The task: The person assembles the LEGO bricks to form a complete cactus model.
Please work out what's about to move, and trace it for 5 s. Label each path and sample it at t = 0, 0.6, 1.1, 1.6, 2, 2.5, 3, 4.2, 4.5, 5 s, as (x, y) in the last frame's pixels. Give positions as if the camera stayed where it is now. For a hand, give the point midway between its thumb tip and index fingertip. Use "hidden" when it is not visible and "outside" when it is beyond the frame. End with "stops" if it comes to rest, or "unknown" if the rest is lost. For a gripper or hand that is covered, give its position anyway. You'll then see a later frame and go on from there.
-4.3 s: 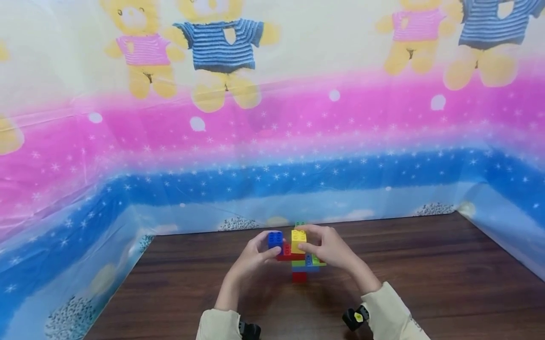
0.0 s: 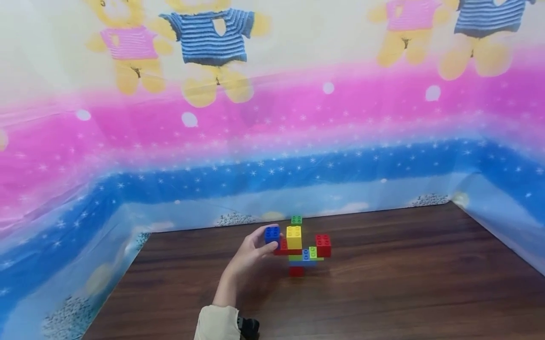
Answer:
green square brick: (296, 222) (296, 222) (296, 222) (296, 222) (296, 222) (296, 222) (293, 222) (302, 211) (295, 207) (289, 220)

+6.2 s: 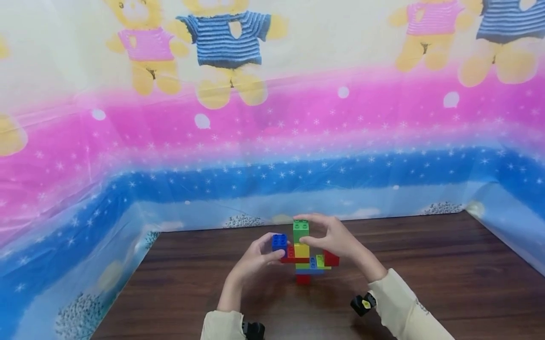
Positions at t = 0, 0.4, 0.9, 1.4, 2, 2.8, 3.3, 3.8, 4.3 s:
yellow square brick: (301, 250) (302, 250) (302, 251) (303, 251) (305, 249) (297, 233) (300, 233) stops
green square brick: (301, 232) (302, 233) (302, 234) (302, 233) (304, 230) (294, 215) (297, 216) (298, 213) (301, 219)
multicolored LEGO cactus model: (303, 264) (304, 265) (303, 265) (304, 265) (306, 264) (303, 253) stops
left hand: (280, 240) (281, 239) (282, 240) (281, 240) (283, 237) (276, 228) (278, 229) stops
right hand: (290, 226) (291, 227) (292, 227) (291, 227) (297, 222) (311, 230) (316, 235) (319, 232) (320, 241)

